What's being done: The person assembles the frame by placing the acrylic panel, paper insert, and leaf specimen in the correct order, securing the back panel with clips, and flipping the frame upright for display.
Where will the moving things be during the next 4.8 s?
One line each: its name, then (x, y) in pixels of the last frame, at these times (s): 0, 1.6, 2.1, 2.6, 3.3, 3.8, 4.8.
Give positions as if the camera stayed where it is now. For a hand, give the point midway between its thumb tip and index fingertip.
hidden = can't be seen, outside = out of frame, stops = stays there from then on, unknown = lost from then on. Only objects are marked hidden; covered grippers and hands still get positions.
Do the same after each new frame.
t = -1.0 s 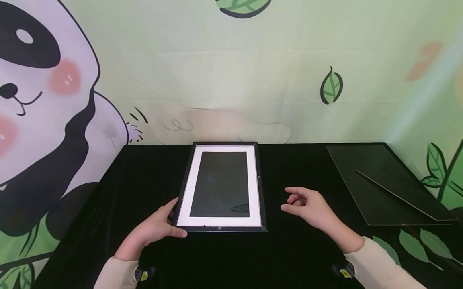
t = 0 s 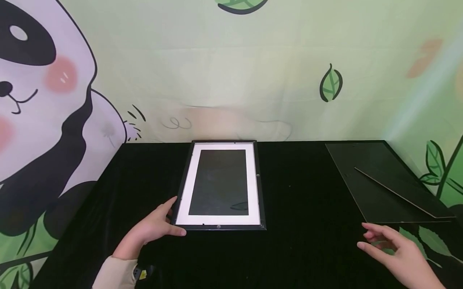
small green leaf: (386, 249) (386, 249) (378, 243) (373, 238) (343, 195) (307, 171) (242, 148)

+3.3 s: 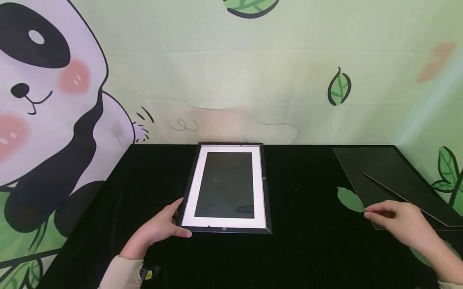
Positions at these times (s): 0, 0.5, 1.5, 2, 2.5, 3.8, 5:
small green leaf: (351, 200) (314, 174) (249, 151) (239, 150) (232, 152) (230, 160) (230, 160)
right hand: (350, 209) (318, 183) (256, 157) (246, 154) (239, 156) (237, 163) (254, 144)

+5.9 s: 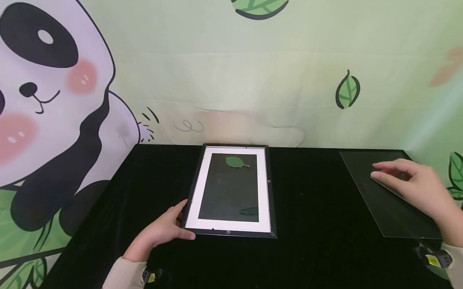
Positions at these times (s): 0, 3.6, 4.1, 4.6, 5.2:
medium green leaf: (435, 267) hidden hidden (395, 224) (347, 202)

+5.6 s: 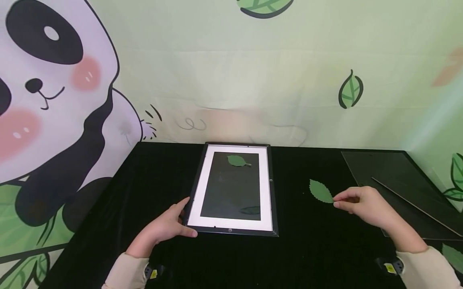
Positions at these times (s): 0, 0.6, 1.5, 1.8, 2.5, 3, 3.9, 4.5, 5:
medium green leaf: (321, 192) (287, 178) (250, 169) (245, 167) (236, 168) (234, 171) stops
right hand: (323, 198) (292, 185) (257, 174) (252, 172) (242, 171) (241, 174) (242, 175) (241, 174) (251, 166)

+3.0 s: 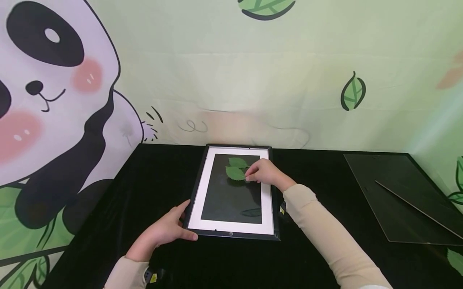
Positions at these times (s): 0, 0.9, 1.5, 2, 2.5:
right hand: (242, 176) (243, 177) (243, 177) (253, 168) (288, 164)

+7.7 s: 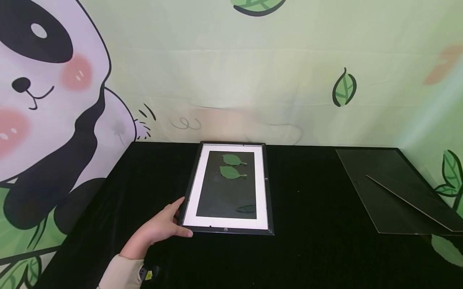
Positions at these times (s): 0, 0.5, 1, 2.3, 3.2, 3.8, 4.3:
large green leaf: hidden hidden (400, 216) (305, 192) (253, 189) (236, 190) (229, 192)

